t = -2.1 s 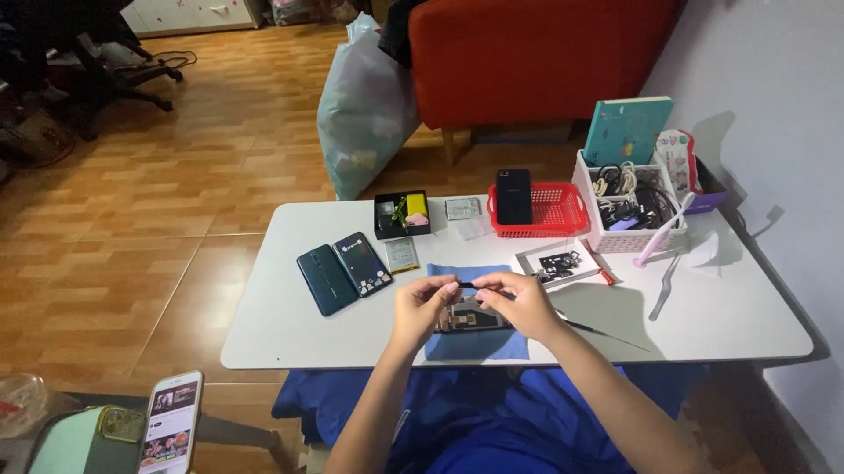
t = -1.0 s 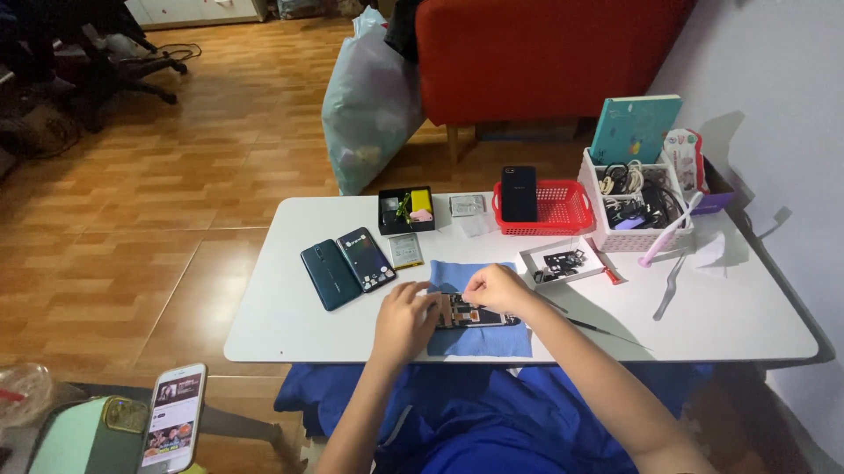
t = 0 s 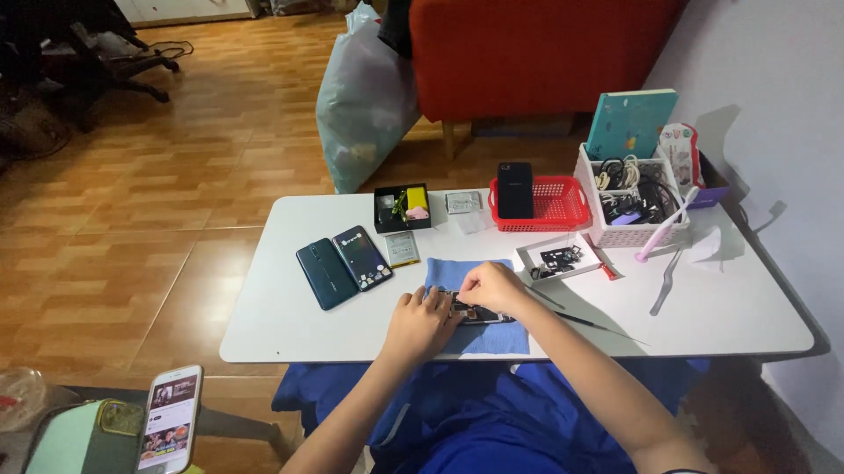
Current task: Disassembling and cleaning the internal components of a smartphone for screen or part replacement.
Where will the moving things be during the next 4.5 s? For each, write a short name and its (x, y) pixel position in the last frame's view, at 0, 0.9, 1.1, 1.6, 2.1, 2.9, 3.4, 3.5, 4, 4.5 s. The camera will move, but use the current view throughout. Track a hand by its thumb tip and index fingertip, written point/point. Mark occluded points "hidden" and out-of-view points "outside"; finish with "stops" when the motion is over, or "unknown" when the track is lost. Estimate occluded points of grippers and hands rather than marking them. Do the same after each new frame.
black flex ribbon cable: (456, 299) (476, 301) stops
left hand: (458, 317)/(448, 300) (458, 315)/(448, 298) (448, 306)/(444, 303) (453, 291)/(448, 288) (453, 296)/(444, 293) (454, 300)/(446, 283) stops
right hand: (461, 299)/(464, 301) (495, 305)/(492, 298) (495, 306)/(495, 299) (491, 316)/(493, 300) (497, 311)/(495, 302) (501, 305)/(497, 299) (500, 305)/(497, 295) (501, 305)/(498, 294) (501, 305)/(497, 295) (497, 312)/(495, 299)

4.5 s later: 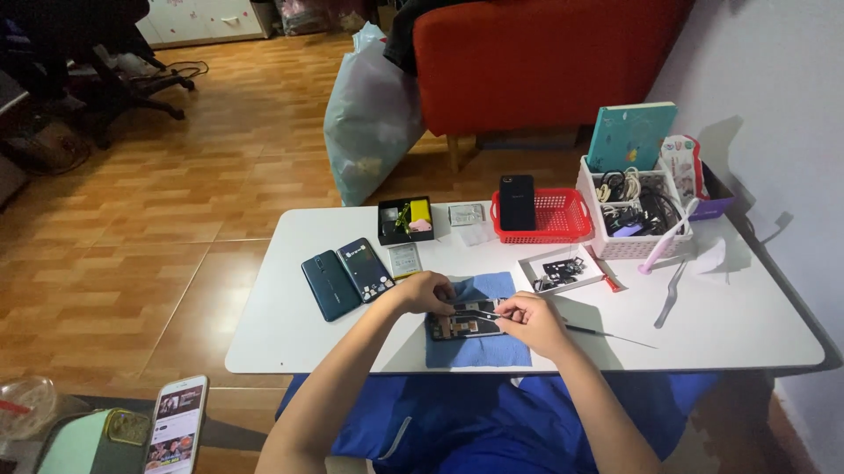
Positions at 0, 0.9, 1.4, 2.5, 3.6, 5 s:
right hand: (499, 323)/(496, 310) (500, 322)/(499, 310) (501, 321)/(498, 310) (499, 318)/(497, 309) (499, 318)/(497, 308) (598, 290)/(600, 279)

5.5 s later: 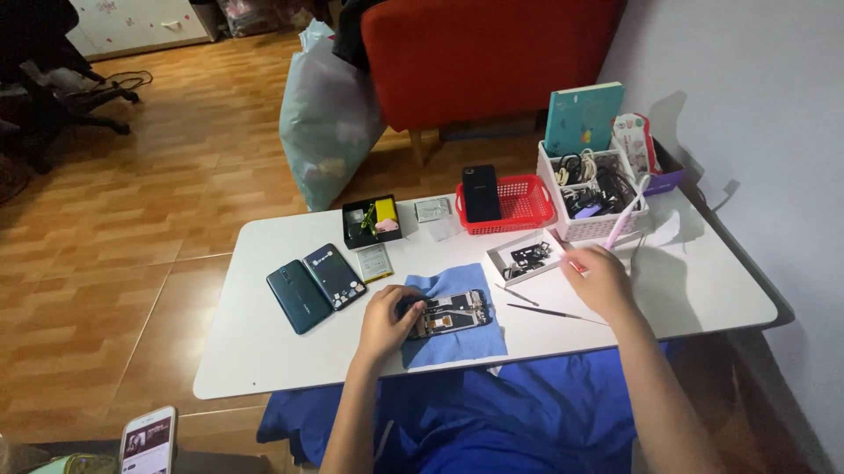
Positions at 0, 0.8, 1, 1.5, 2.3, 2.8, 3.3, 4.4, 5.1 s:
thin cable with small circuit board: (516, 267) (517, 260) (510, 264) (481, 286) (474, 298) (469, 302) (467, 302) (464, 309) (464, 310)
left hand: (424, 301)/(419, 296) (413, 295)/(412, 288) (444, 294)/(437, 276) (445, 298)/(440, 293) (437, 293)/(437, 290) (430, 302)/(429, 299) (428, 301)/(426, 299) (421, 303)/(421, 299) (426, 308)/(423, 303)
right hand: (565, 264)/(564, 259) (531, 250)/(530, 241) (512, 254)/(507, 247) (479, 277)/(472, 274) (477, 292)/(472, 284) (475, 301)/(471, 293) (473, 302)/(470, 293) (482, 309)/(479, 305) (483, 311)/(479, 308)

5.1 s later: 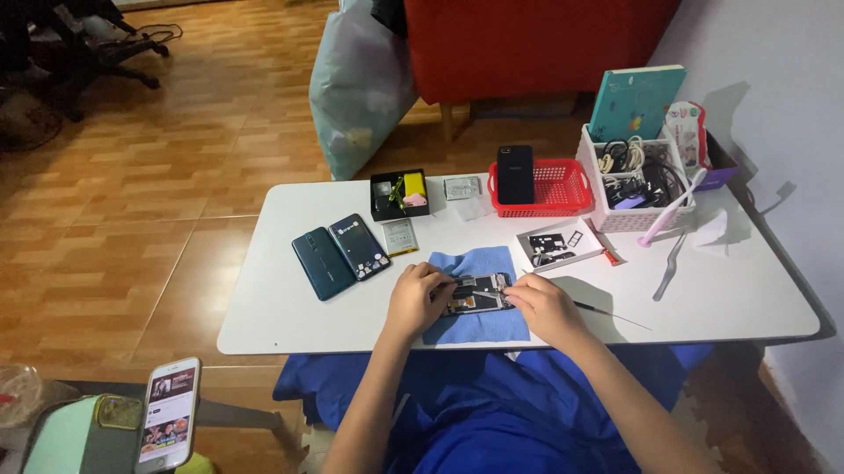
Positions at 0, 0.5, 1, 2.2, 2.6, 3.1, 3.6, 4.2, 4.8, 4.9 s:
right hand: (508, 297)/(504, 293) (507, 298)/(506, 295) (511, 301)/(510, 290) (509, 303)/(508, 294) (509, 300)/(506, 285) (493, 300)/(498, 282) (493, 303)/(498, 281) (496, 310)/(505, 283) (506, 308)/(509, 286) (505, 314)/(507, 287)

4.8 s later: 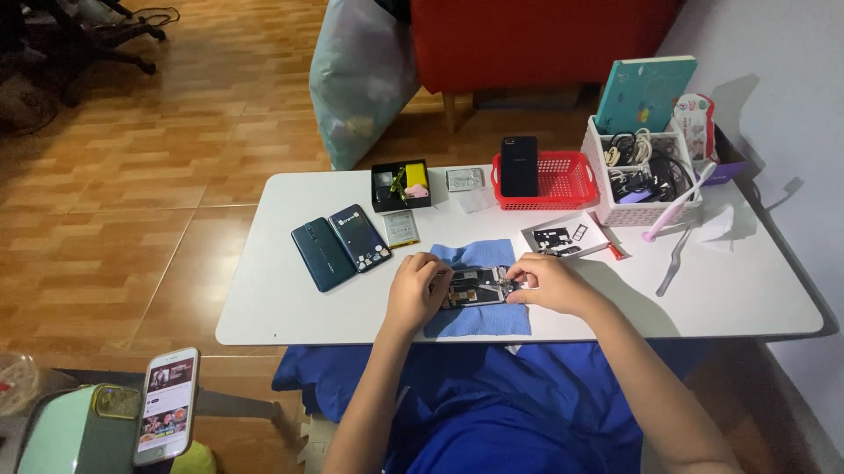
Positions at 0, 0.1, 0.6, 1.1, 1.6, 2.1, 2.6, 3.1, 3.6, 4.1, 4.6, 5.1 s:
left hand: (448, 274)/(445, 273) (448, 274)/(444, 273) (449, 274)/(444, 273) (449, 274)/(445, 274) (449, 275)/(445, 275) (456, 293)/(451, 291) (469, 271)/(463, 272) (468, 279)/(464, 277) (477, 273)/(471, 269) (498, 258)/(491, 254) (483, 265)/(477, 261) (477, 268)/(476, 259)
right hand: (510, 302)/(513, 280) (508, 308)/(511, 280) (510, 292)/(510, 280) stops

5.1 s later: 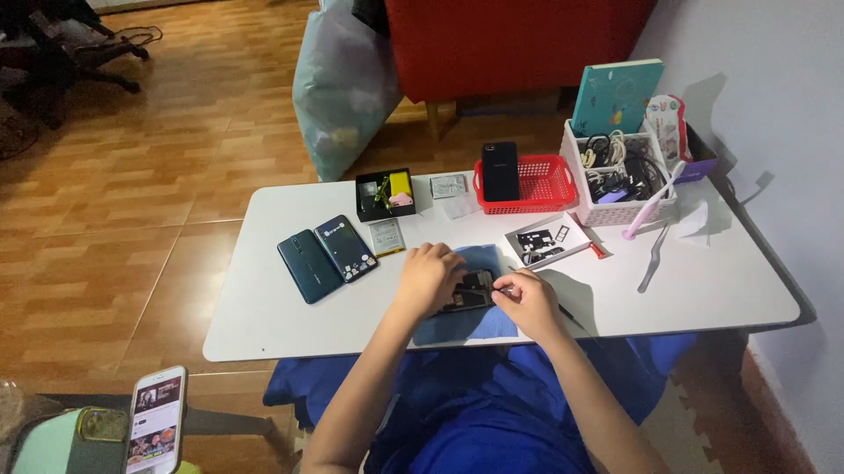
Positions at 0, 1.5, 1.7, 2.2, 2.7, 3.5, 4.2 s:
left hand: (460, 273)/(460, 264) (467, 271)/(460, 269) (471, 272)/(467, 268) (476, 270)/(470, 266) (448, 277)/(445, 274) (481, 300)/(478, 270) (481, 297)/(481, 272)

